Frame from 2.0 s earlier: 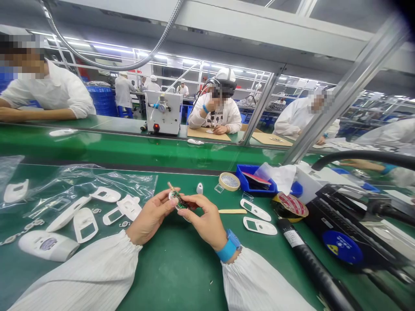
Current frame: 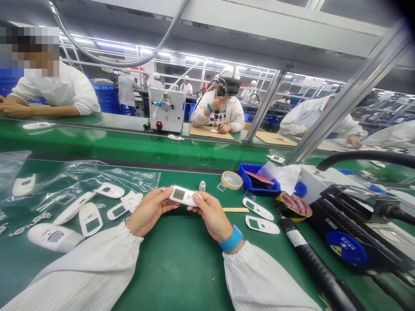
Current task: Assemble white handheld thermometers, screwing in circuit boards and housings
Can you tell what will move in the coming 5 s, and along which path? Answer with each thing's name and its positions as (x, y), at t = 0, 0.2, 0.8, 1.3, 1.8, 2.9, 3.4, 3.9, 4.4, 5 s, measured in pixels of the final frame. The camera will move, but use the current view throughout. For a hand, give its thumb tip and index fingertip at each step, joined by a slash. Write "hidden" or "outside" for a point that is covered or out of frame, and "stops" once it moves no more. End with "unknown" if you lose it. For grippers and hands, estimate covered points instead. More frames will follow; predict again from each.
white thermometer body with green circuit board: (185, 197) (185, 197) (184, 199) (190, 192) (176, 196) (178, 205) (179, 207) (179, 207) (172, 200) (168, 191)
black electric screwdriver: (313, 261) (313, 261) (313, 261) (313, 261) (313, 261) (313, 261) (313, 261) (313, 261) (313, 261) (331, 292)
left hand: (173, 188)/(176, 191) (174, 188)/(177, 191) (173, 188)/(176, 192) (172, 185)/(178, 187) (183, 198)/(194, 199) (184, 201)/(191, 202) (187, 203)/(190, 214) (186, 201)/(191, 210) (176, 194)/(184, 200) (171, 187)/(179, 191)
right hand: (194, 193)/(188, 193) (194, 194)/(188, 194) (192, 196)/(187, 198) (199, 190)/(193, 190) (187, 208)/(178, 199) (184, 213)/(181, 208) (183, 215)/(180, 215) (184, 213)/(179, 212) (296, 239)/(286, 225) (327, 277)/(300, 265)

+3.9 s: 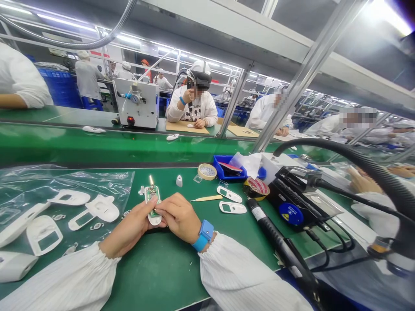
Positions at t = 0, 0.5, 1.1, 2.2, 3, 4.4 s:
white thermometer body with green circuit board: (153, 205) (145, 199) (140, 191) (119, 183) (147, 198) (149, 200)
black electric screwdriver: (275, 238) (275, 238) (279, 250) (161, 177) (215, 178) (216, 182)
left hand: (161, 198)/(166, 206) (150, 192)/(159, 197) (144, 186)/(153, 189) (122, 175)/(133, 179) (152, 190)/(161, 198) (155, 194)/(162, 201)
right hand: (159, 210)/(154, 210) (255, 215)/(248, 205) (278, 240)/(260, 235) (168, 168)/(163, 161) (242, 173)/(214, 163) (237, 185)/(209, 167)

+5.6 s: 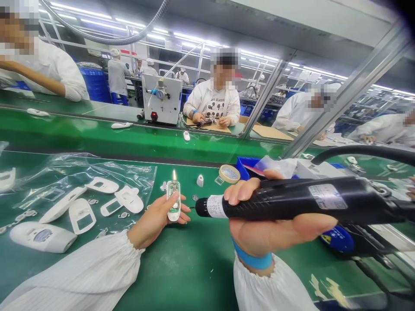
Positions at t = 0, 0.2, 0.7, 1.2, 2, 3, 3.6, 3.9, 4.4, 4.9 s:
white thermometer body with green circuit board: (173, 200) (176, 204) (180, 204) (180, 207) (181, 209) stops
black electric screwdriver: (285, 201) (276, 204) (296, 209) (283, 211) (266, 211) (260, 214) (258, 220) (263, 211) (264, 211) (260, 206)
left hand: (180, 192)/(185, 199) (183, 195)/(188, 204) (187, 205)/(190, 208) (185, 204)/(191, 210) (188, 209)/(190, 218) (189, 208)/(188, 217) (188, 210)/(189, 218) stops
right hand: (343, 221)/(266, 174) (330, 230)/(259, 177) (395, 242)/(283, 178) (346, 240)/(261, 180) (305, 240)/(249, 194) (306, 248)/(238, 199) (299, 255)/(234, 204) (318, 244)/(241, 187) (327, 246)/(245, 185) (317, 230)/(239, 182)

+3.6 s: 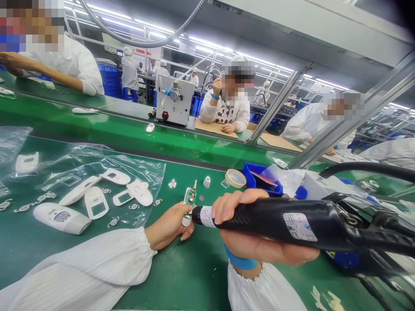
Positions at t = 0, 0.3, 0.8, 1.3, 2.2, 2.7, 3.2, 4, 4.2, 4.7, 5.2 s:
white thermometer body with green circuit board: (189, 206) (189, 206) (189, 206) (190, 207) (190, 208) (189, 208) (190, 207) (194, 213) (194, 212) (191, 207) (182, 197)
black electric screwdriver: (272, 219) (277, 212) (278, 212) (274, 207) (254, 207) (252, 206) (304, 221) (329, 290) (310, 265) (306, 252) (306, 252)
left hand: (196, 207)/(197, 215) (195, 207)/(198, 216) (195, 206)/(197, 216) (198, 207)/(198, 216) (198, 212)/(197, 217) (197, 212)/(196, 216) (196, 210)/(200, 213) (201, 215)/(204, 209) (202, 210)/(204, 208) (200, 205)/(198, 214) (191, 188)/(191, 199)
right hand: (312, 252)/(249, 203) (329, 244)/(256, 188) (338, 246)/(260, 186) (329, 232)/(255, 183) (301, 232)/(236, 191) (300, 229)/(237, 197) (384, 254)/(276, 186) (335, 298)/(311, 281) (340, 282)/(307, 265) (221, 189)/(215, 182) (213, 180)/(209, 173)

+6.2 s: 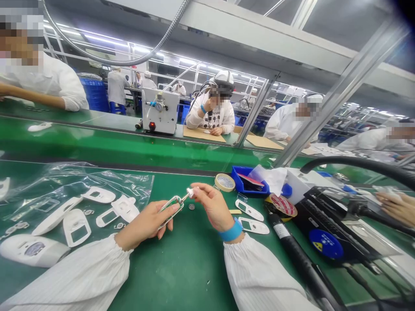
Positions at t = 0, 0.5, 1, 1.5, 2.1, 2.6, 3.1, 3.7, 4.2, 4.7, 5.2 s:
small white probe sleeve: (190, 192) (184, 200) (184, 200) (184, 202) (188, 204) (188, 204) (189, 204) (189, 202) (189, 203) stops
left hand: (180, 205)/(177, 217) (178, 202)/(175, 218) (176, 199)/(179, 214) (175, 201)/(182, 204) (178, 206)/(184, 199) (176, 210)/(185, 202) (179, 210)/(187, 202) stops
right hand: (194, 189)/(191, 186) (187, 198)/(186, 194) (186, 199)/(187, 193) (187, 201)/(184, 199) (190, 203)/(186, 199) (191, 203)/(188, 199) (191, 204)/(188, 200) (189, 204)/(187, 197) (190, 204)/(189, 201) (192, 206)/(191, 202) (191, 207)/(190, 204)

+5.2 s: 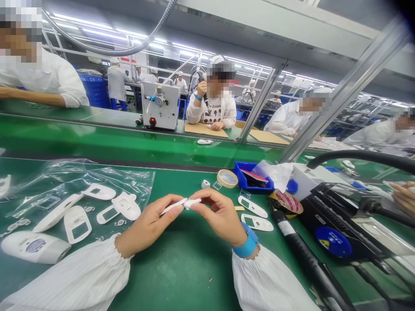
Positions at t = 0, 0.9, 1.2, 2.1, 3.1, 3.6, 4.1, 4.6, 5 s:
white thermometer body with green circuit board: (173, 206) (174, 211) (174, 209) (152, 189) (142, 187) (158, 194) (163, 198) stops
small white probe sleeve: (192, 203) (190, 206) (188, 201) (164, 178) (140, 164) (155, 171) (158, 174) (156, 176) (155, 176)
white thermometer back housing: (127, 206) (127, 206) (127, 206) (127, 206) (176, 215) (183, 230) (186, 220) (187, 229) (187, 229)
left hand: (181, 207)/(189, 202) (183, 214)/(188, 209) (185, 211)/(189, 200) (165, 186)/(168, 188) (139, 171)/(151, 169) (155, 179)/(166, 178) (160, 184)/(168, 182) stops
right hand: (192, 205)/(190, 201) (191, 205)/(190, 203) (189, 202)/(188, 198) (189, 197)/(187, 187) (191, 205)/(192, 217) (184, 244)/(180, 234) (186, 227)/(186, 226) (183, 220)/(179, 207) (175, 226)/(171, 199)

